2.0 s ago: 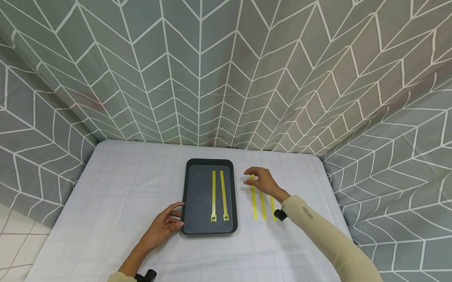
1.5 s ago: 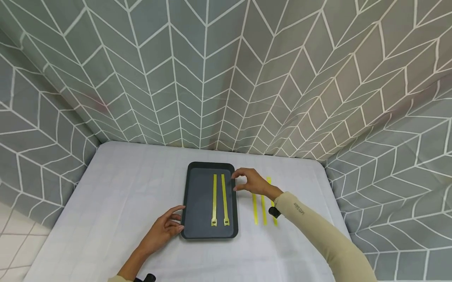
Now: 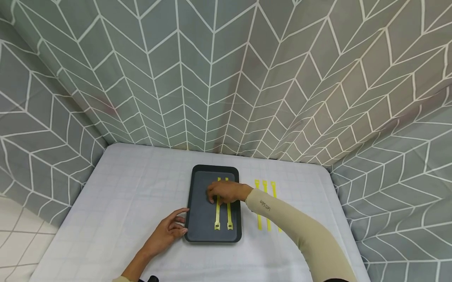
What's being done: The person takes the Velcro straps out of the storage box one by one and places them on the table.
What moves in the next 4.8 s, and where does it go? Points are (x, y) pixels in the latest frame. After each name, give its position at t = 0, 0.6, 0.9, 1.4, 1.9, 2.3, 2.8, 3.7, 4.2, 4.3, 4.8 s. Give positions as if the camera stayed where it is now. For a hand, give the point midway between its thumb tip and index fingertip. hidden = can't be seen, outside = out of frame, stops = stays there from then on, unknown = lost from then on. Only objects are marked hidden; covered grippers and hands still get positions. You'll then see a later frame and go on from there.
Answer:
yellow Velcro strap: (218, 204) (218, 203) (217, 203) (214, 203) (211, 198) (214, 192) (223, 185) (245, 183) (250, 192) (250, 195) (250, 200)
right hand: (214, 207) (215, 208) (214, 206) (212, 204) (207, 202) (212, 194) (218, 187) (243, 181) (249, 191) (249, 193) (248, 198)

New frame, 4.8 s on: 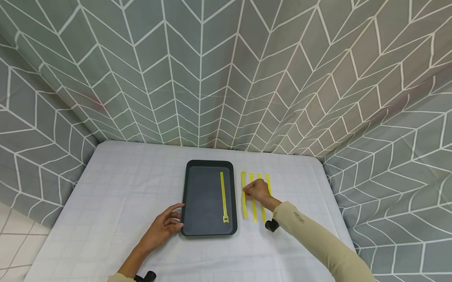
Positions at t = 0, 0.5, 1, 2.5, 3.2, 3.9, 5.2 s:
right hand: (243, 192) (243, 194) (244, 195) (243, 182) (224, 184) (219, 200) (221, 205)

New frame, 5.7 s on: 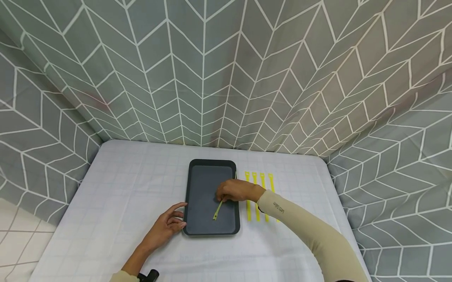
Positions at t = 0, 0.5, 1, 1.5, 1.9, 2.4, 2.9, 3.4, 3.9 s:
yellow Velcro strap: (225, 197) (224, 185) (233, 179) (241, 178) (245, 182) (242, 191) (242, 194) stops
right hand: (219, 204) (218, 189) (226, 178) (236, 171) (243, 178) (243, 187) stops

